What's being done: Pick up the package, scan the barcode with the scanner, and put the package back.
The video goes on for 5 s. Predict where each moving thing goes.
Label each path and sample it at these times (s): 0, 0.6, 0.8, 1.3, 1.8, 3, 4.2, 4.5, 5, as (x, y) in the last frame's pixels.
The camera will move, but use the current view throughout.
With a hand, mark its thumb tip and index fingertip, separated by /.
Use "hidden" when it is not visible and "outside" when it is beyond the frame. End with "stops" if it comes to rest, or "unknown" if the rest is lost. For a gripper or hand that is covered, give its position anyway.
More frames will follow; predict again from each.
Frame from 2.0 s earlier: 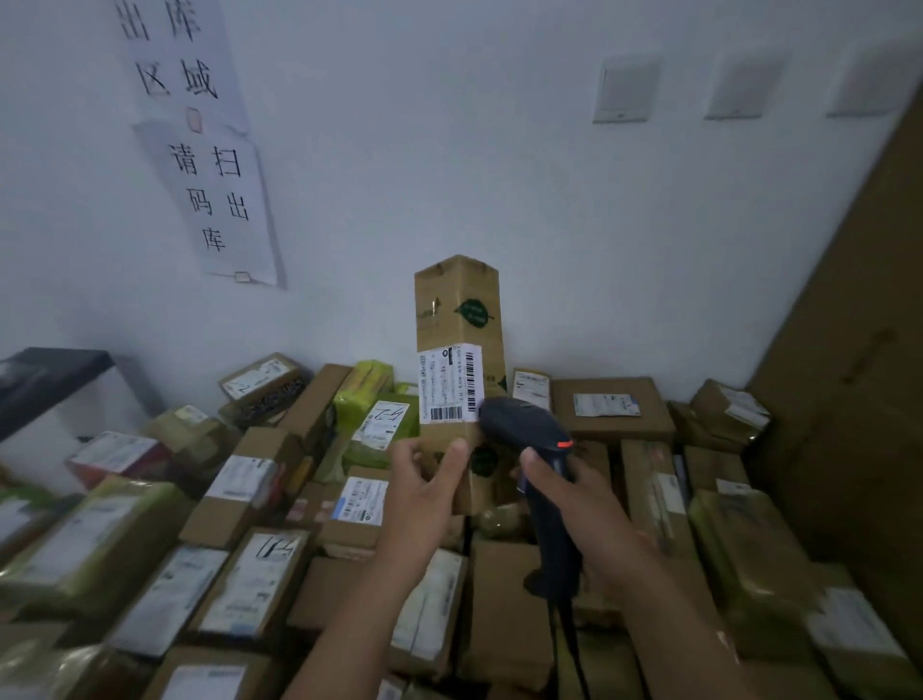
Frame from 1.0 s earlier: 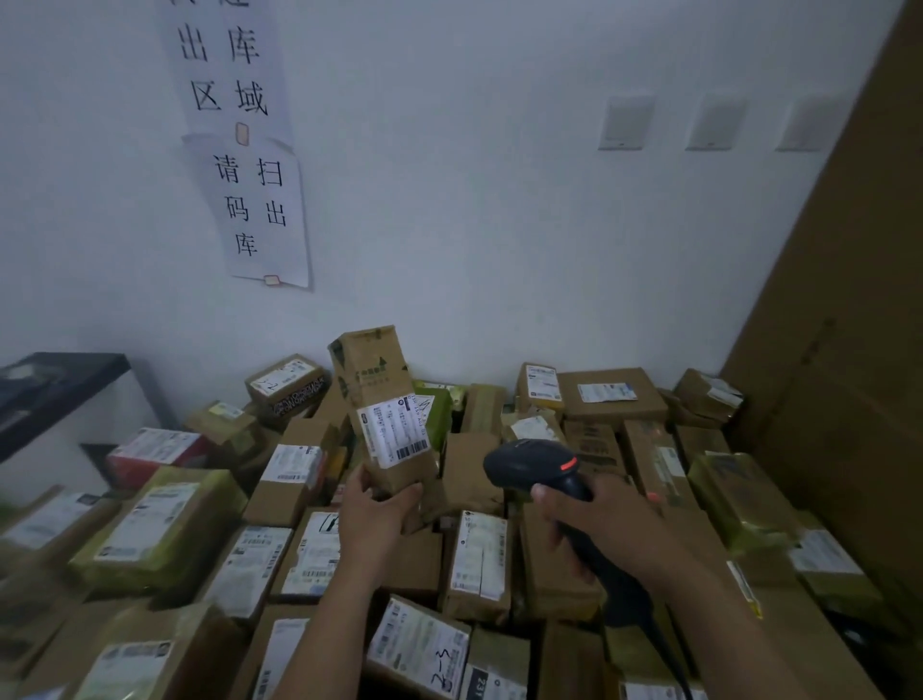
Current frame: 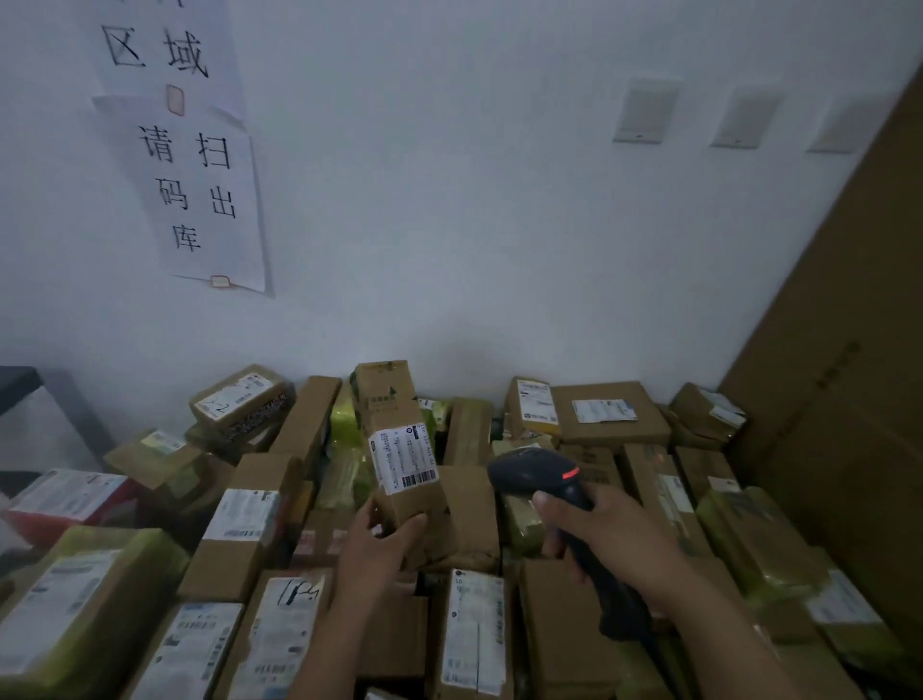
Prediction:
black handheld barcode scanner: (568, 517) (612, 421) (590, 411) (559, 407) (559, 409) (580, 402) (584, 405) (584, 417) (581, 428)
tall narrow cardboard box with green leaf logo: (399, 452) (538, 423) (547, 425) stops
long box wrapped in yellowish tape: (467, 432) (467, 432) (467, 432) (467, 432) (476, 420) (469, 389) (469, 387) (485, 391) (486, 429)
left hand: (422, 518)/(397, 493) (532, 440)/(532, 447) (534, 443)/(531, 446) (497, 430)/(490, 427) (501, 449)/(460, 424) (473, 411)/(437, 382) (479, 408)/(434, 381) (501, 423)/(452, 397) (488, 442)/(454, 420)
right hand: (532, 496)/(543, 527) (594, 397)/(592, 436) (570, 388)/(571, 421) (540, 388)/(544, 415) (541, 391)/(543, 412) (566, 379)/(559, 402) (568, 378)/(562, 404) (567, 395)/(563, 418) (563, 407)/(563, 428)

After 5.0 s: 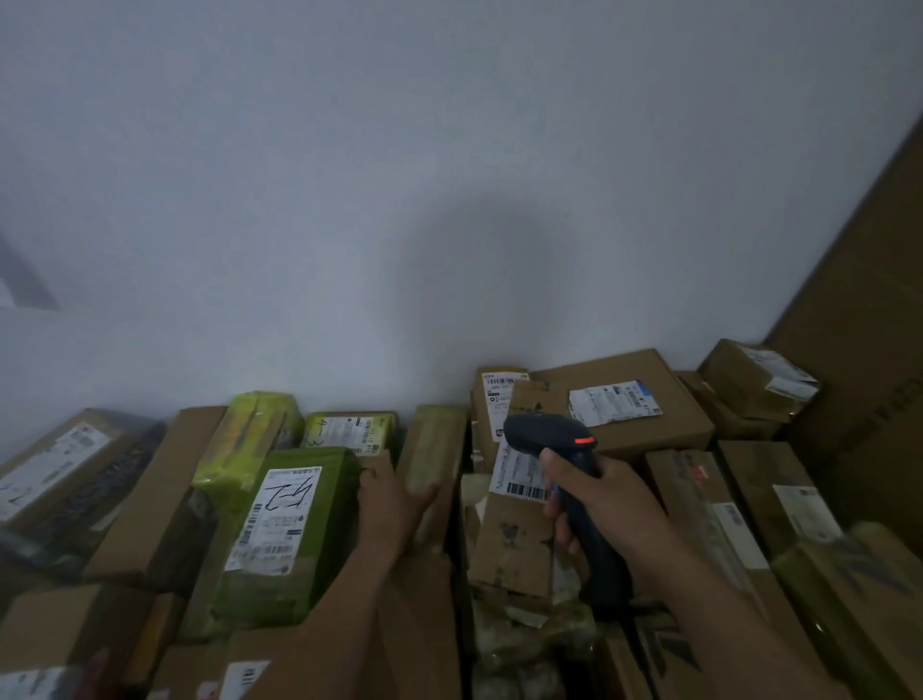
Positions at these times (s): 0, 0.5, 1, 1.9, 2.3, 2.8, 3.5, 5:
black handheld barcode scanner: (575, 488) (589, 493) (555, 495) outside outside outside hidden outside
tall narrow cardboard box with green leaf logo: (518, 498) (516, 485) (400, 439) (426, 503) stops
long box wrapped in yellowish tape: (433, 465) (422, 501) stops
brown cardboard box with 1927 sticker: (418, 632) (418, 632) (418, 632) (400, 661) (389, 665) outside outside outside
left hand: (438, 485)/(386, 454) (523, 518)/(509, 476) (409, 475)/(385, 435) outside/(348, 643) outside/(341, 642) outside outside outside
right hand: (539, 453)/(543, 486) (560, 451)/(552, 473) (520, 461)/(518, 488) (536, 657)/outside outside outside unknown

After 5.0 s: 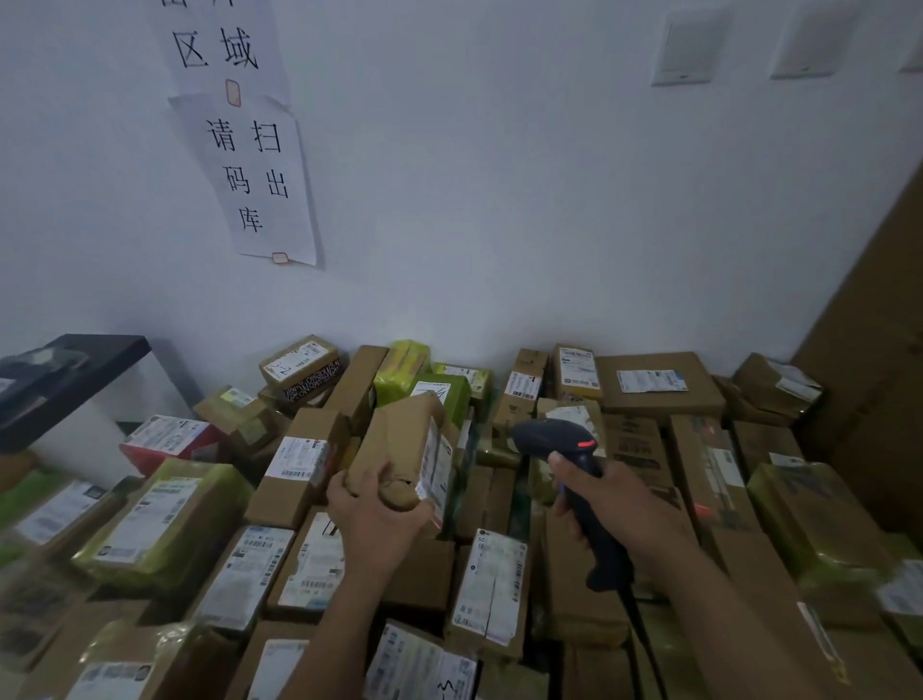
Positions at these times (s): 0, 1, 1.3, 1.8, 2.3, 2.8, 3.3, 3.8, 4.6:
black handheld barcode scanner: (575, 485) (582, 482) (591, 487) (591, 468) (620, 467) (661, 513) (638, 559) (624, 559) (607, 500)
brown cardboard box with 1927 sticker: (408, 459) (400, 442) stops
small brown box with black print and label marked 1-1: (486, 499) (491, 480) (496, 481) (503, 444) (561, 436) (526, 458) (472, 493) (469, 496) (561, 450)
left hand: (426, 505)/(389, 463) (500, 503)/(484, 478) (520, 516)/(480, 463) (511, 484)/(478, 433) (521, 455)/(526, 437) (505, 490)/(473, 458) (440, 497)/(408, 456) (441, 500)/(414, 467) (541, 469)/(529, 447)
right hand: (549, 457)/(553, 491) (561, 461)/(566, 498) (572, 461)/(573, 497) (571, 447)/(567, 474) (608, 445)/(590, 451) (630, 489)/(627, 507) (596, 542)/(617, 571) (584, 547)/(602, 575) (600, 477)/(579, 469)

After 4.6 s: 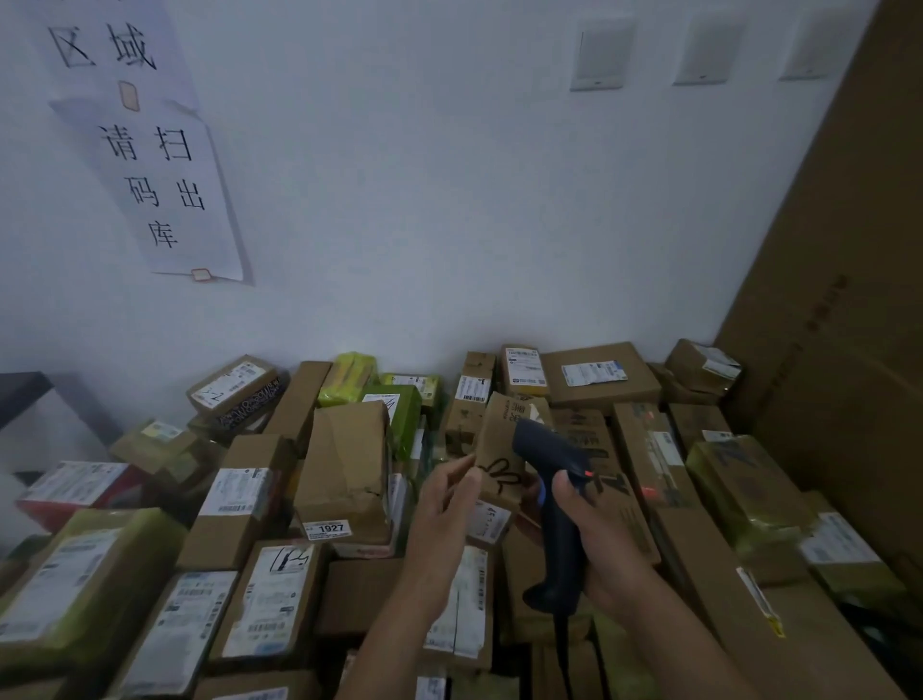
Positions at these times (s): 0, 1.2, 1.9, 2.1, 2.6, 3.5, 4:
black handheld barcode scanner: (558, 498) (572, 479) (527, 483) (528, 484) (567, 493) (580, 506) (598, 587)
brown cardboard box with 1927 sticker: (346, 471) (346, 471) (345, 450) (344, 463) (441, 444) (445, 490) (445, 490)
small brown box with black print and label marked 1-1: (509, 455) (456, 491) (448, 493) (448, 493) hidden hidden hidden
left hand: (492, 476)/(480, 454) (477, 521)/(444, 488) (385, 478)/(323, 461) (373, 490)/(315, 470) (468, 484)/(409, 450) (471, 551)/(427, 518) (503, 644)/(417, 624)
right hand: (550, 476)/(530, 470) (559, 458)/(550, 461) (508, 468)/(499, 476) (506, 469)/(496, 477) (549, 474)/(538, 489) (556, 482)/(553, 513) (559, 564)/(568, 590)

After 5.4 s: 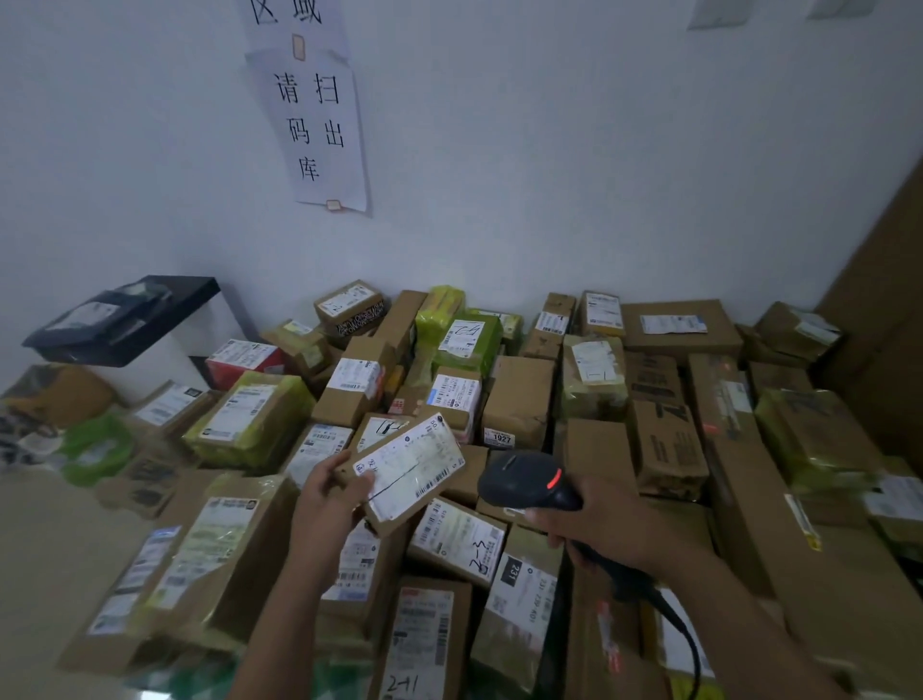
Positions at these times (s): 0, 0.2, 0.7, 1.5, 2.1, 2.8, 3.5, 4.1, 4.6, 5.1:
black handheld barcode scanner: (555, 509) (552, 515) (572, 525) (678, 480) (637, 455) (633, 452) (634, 458) (600, 488) (609, 471) (646, 463)
small box with large creased white label: (405, 469) (404, 467) (431, 471) (627, 453) (616, 423) stops
small taped cardboard box with barcode label: (464, 473) (464, 473) (464, 473) (464, 473) (553, 436) (555, 435) (530, 428) (465, 428) (482, 443) (533, 456)
left hand: (370, 475)/(353, 449) (369, 474)/(350, 447) (395, 473)/(377, 447) (592, 469)/(582, 483) (539, 504)/(485, 476) (524, 490)/(502, 473) (507, 473)/(462, 444) (441, 459)/(409, 428) (468, 466)/(429, 435) (522, 464)/(501, 451)
right hand: (524, 511)/(536, 511) (524, 517)/(531, 516) (545, 523)/(552, 524) (648, 459)/(661, 499) (610, 442)/(618, 466) (607, 437)/(612, 461) (606, 444)/(613, 473) (569, 476)/(575, 496) (580, 459)/(587, 480) (617, 451)/(625, 482)

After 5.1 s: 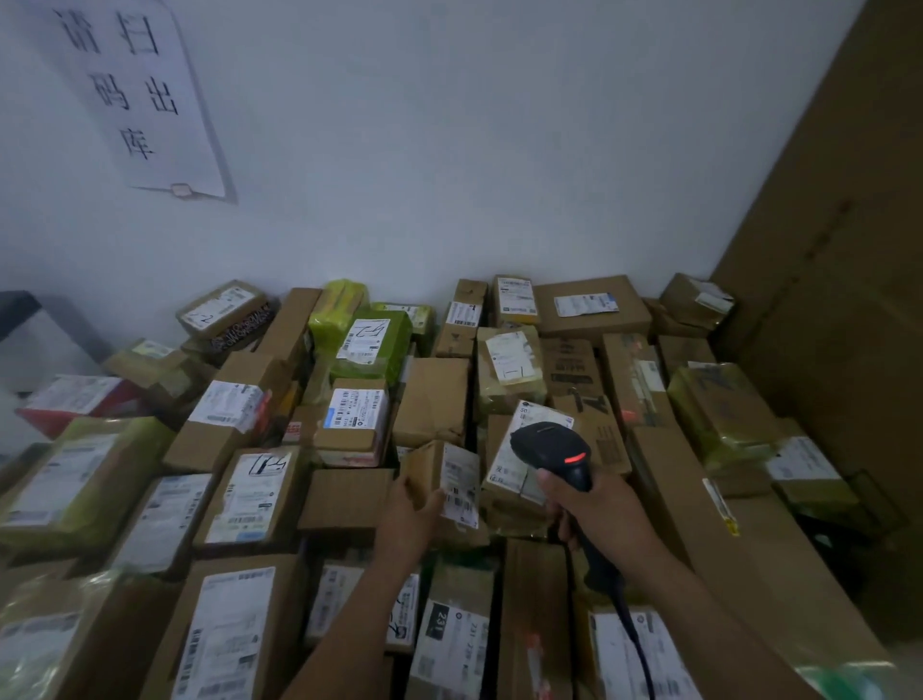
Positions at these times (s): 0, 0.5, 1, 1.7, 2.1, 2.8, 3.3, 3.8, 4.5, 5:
black handheld barcode scanner: (570, 485) (587, 485) (593, 491) (571, 533) (564, 570) (541, 628) (509, 594) (533, 615) (543, 606) (547, 582)
small box with large creased white label: (525, 452) (525, 452) (522, 463) (453, 499) (447, 515) (457, 539) stops
small taped cardboard box with barcode label: (447, 489) (443, 505) (434, 506) hidden hidden hidden hidden hidden hidden hidden
tape-wrapped box with black-and-white label: (453, 635) (453, 635) (453, 635) (453, 635) (453, 635) (455, 641) (351, 580) (352, 570) (361, 571) (386, 650)
left hand: (440, 490)/(417, 475) (449, 506)/(439, 484) (505, 481)/(491, 459) (440, 516)/(427, 506) (439, 555)/(432, 528) outside/(415, 659) (372, 677)/(305, 626) (361, 654)/(292, 590) (374, 652)/(293, 597) outside/(320, 672)
right hand: (538, 476)/(550, 509) (557, 475)/(568, 505) (564, 467)/(559, 483) (539, 509)/(541, 543) (529, 558)/(545, 594) (498, 625)/(518, 646) (476, 602)/(500, 624) (498, 631)/(509, 619) (513, 621)/(532, 626) (509, 574)/(534, 616)

